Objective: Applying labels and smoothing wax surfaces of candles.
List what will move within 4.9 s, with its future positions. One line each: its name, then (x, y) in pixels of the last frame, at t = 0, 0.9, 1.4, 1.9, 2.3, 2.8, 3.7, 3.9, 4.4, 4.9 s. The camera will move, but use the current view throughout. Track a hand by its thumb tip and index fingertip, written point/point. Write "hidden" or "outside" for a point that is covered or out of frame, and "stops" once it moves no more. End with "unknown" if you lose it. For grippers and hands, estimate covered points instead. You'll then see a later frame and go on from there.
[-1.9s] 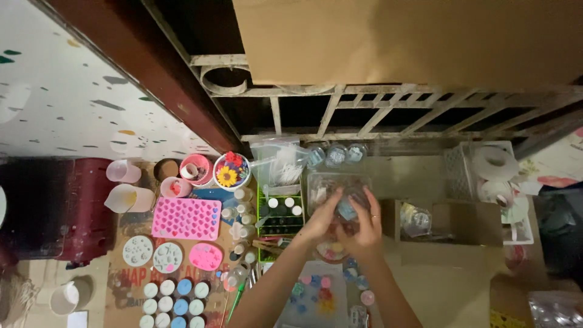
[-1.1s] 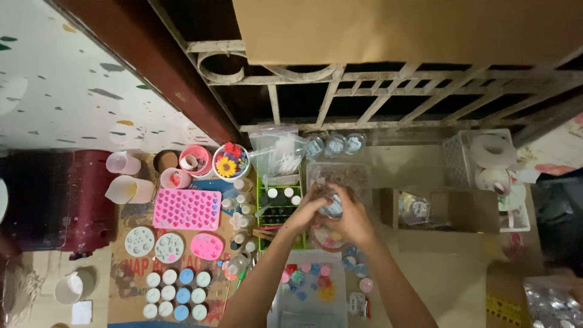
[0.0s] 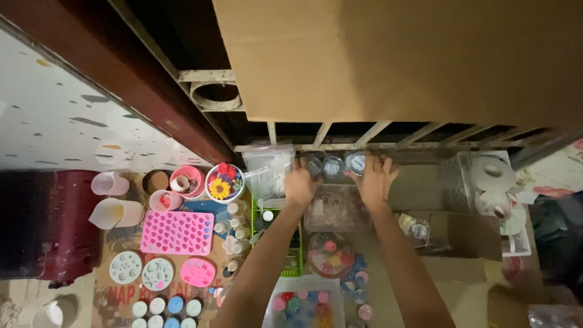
clear lidded cup of label stickers: (312, 167) outside outside outside outside outside outside outside outside outside
left hand: (312, 178)/(305, 169) outside/(362, 301) outside outside outside outside outside outside outside outside
right hand: (348, 174)/(365, 153) outside outside outside outside outside outside outside outside outside

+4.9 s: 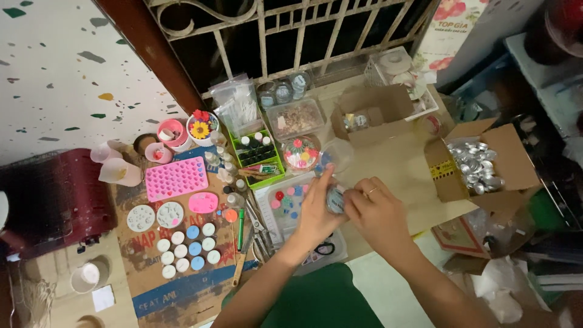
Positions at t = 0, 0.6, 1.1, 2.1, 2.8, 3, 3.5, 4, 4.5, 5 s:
clear lidded cup of label stickers: (336, 200) (331, 192) (338, 187) (305, 149) (321, 74) (325, 75) (337, 76) (278, 91) (281, 88) (283, 89)
left hand: (350, 207)/(333, 167) (351, 204)/(324, 168) (351, 200)/(332, 187) (298, 138)/(297, 149) (265, 144)/(268, 147) (258, 145)/(262, 146) (246, 152)/(245, 149) (242, 159)/(241, 155) (232, 162)/(232, 159) (249, 177)/(247, 179)
right hand: (347, 197)/(350, 199) (362, 211)/(364, 210) (366, 173)/(345, 172) (316, 132)/(313, 134) (327, 72)/(327, 74) (335, 76)/(336, 76) (348, 73)/(348, 70) (278, 94)/(276, 90) (282, 103)/(279, 97) (362, 172)/(361, 170)

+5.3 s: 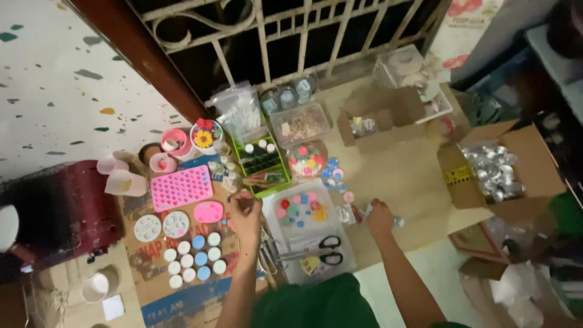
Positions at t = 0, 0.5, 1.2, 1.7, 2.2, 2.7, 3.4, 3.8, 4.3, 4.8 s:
small white printed label: hidden (361, 216) (371, 257) (428, 257) (447, 246) (446, 228) (435, 223) (447, 222) (470, 214) (490, 211)
left hand: (259, 202)/(248, 197) (258, 219)/(250, 212) (366, 264)/(365, 256) (433, 265)/(427, 254) (456, 255)/(450, 248) (451, 237)/(447, 230) (439, 231)/(435, 227) (452, 230)/(447, 226) (478, 223)/(472, 220) (499, 221)/(490, 216)
right hand: (371, 213)/(373, 206) (359, 218)/(365, 215) (380, 269)/(386, 259) (436, 270)/(436, 268) (463, 260)/(457, 258) (461, 245)/(458, 240) (451, 240)/(448, 239) (462, 237)/(460, 236) (489, 230)/(487, 226) (510, 227)/(504, 222)

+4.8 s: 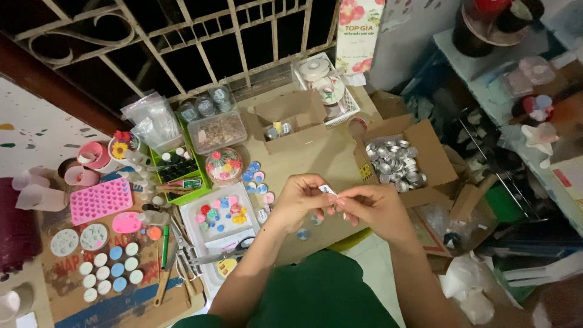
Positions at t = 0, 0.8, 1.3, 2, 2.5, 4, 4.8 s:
tealight candle in metal cup: (299, 211) (299, 211) (299, 211) (299, 211) hidden (349, 185) (350, 183)
small white printed label: (327, 190) (331, 192) (323, 186) (315, 179) (319, 187) (354, 193) (350, 187)
left hand: (336, 199)/(330, 196) (337, 201)/(333, 198) (337, 200)/(339, 192) (295, 168)/(308, 177) (309, 168)/(315, 183) (335, 182)/(355, 174) (337, 179)/(353, 175)
right hand: (341, 203)/(337, 199) (347, 208)/(343, 201) (340, 197)/(341, 204) (344, 192)/(344, 195) (322, 181)/(322, 176) (363, 189)/(365, 192) (357, 183)/(360, 184)

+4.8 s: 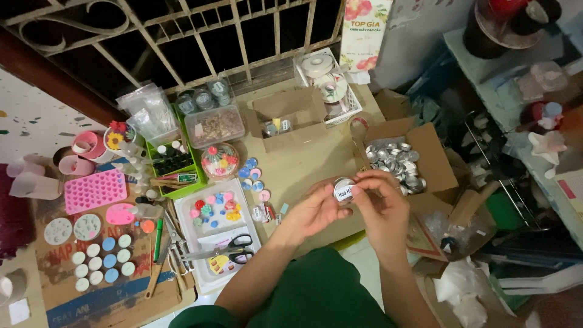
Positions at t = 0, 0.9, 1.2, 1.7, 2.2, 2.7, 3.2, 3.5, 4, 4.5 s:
tealight candle in metal cup: (343, 190) (345, 194) (341, 199) (338, 200) (337, 201) (340, 199) (341, 199) (337, 200) (340, 203) (338, 196)
small white printed label: (344, 192) (344, 195) (342, 202) (335, 203) (336, 203) (338, 201) stops
left hand: (332, 183)/(349, 179) (331, 188)/(345, 186) (330, 192)/(344, 191) (325, 193)/(339, 194) (322, 191)/(342, 194) (325, 191)/(342, 193) (328, 194)/(343, 194) (326, 193)/(342, 195) (327, 196)/(341, 199) (330, 191)/(338, 188)
right hand: (351, 189)/(354, 191) (339, 194)/(352, 184) (347, 195)/(349, 188) (335, 196)/(349, 193) (343, 197)/(347, 192) (337, 202)/(346, 193) (333, 203)/(348, 195) (333, 210)/(346, 195) (336, 206)/(348, 198) (353, 188)/(345, 188)

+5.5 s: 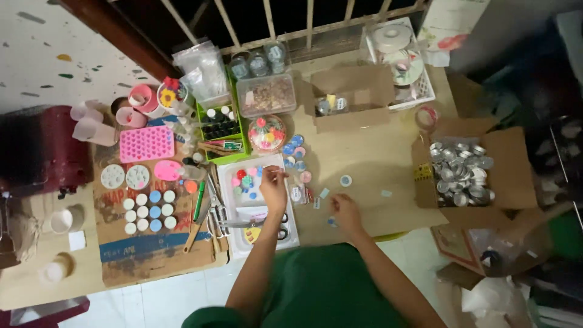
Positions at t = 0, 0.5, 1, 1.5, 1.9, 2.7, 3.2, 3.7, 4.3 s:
small white label with pale blue backing: (324, 193) (326, 195) (333, 191) (355, 206) (365, 221) (377, 221) (382, 225) (381, 224) (397, 239)
left hand: (281, 170)/(280, 169) (286, 192)/(288, 191) (330, 187)/(330, 185) (359, 203)/(363, 193) (367, 213)/(368, 203) (374, 220)/(380, 195) (378, 222)/(383, 196) (377, 222)/(378, 197) (388, 227)/(396, 229)
right hand: (331, 205)/(332, 203) (326, 199)/(330, 193) (338, 192)/(336, 194) (364, 207)/(367, 203) (374, 212)/(372, 210) (386, 225)/(383, 222) (390, 228)/(387, 225) (387, 229)/(386, 223) (390, 220)/(387, 222)

